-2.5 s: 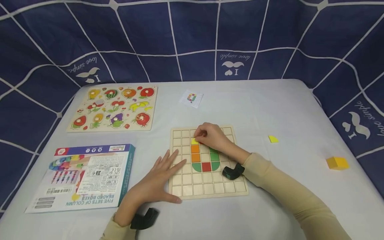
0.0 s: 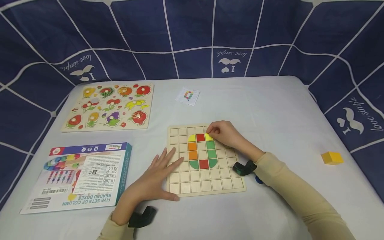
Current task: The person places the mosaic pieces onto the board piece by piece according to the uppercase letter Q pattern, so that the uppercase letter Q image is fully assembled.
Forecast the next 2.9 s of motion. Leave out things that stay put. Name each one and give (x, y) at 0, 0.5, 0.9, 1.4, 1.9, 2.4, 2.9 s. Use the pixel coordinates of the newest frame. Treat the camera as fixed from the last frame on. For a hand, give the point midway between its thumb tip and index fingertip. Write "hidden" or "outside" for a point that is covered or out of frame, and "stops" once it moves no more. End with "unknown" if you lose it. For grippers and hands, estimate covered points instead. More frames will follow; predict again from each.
blue semicircle mosaic piece: (259, 180) (259, 180) (259, 180) (259, 176) (228, 164) (215, 171) (214, 172)
right hand: (207, 134) (242, 147) (258, 184) (258, 180) (227, 168) (211, 176) (211, 175)

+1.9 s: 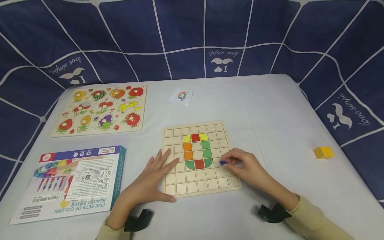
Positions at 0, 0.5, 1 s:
blue semicircle mosaic piece: (223, 163) (210, 171) (210, 171)
right hand: (222, 167) (207, 175) (207, 174)

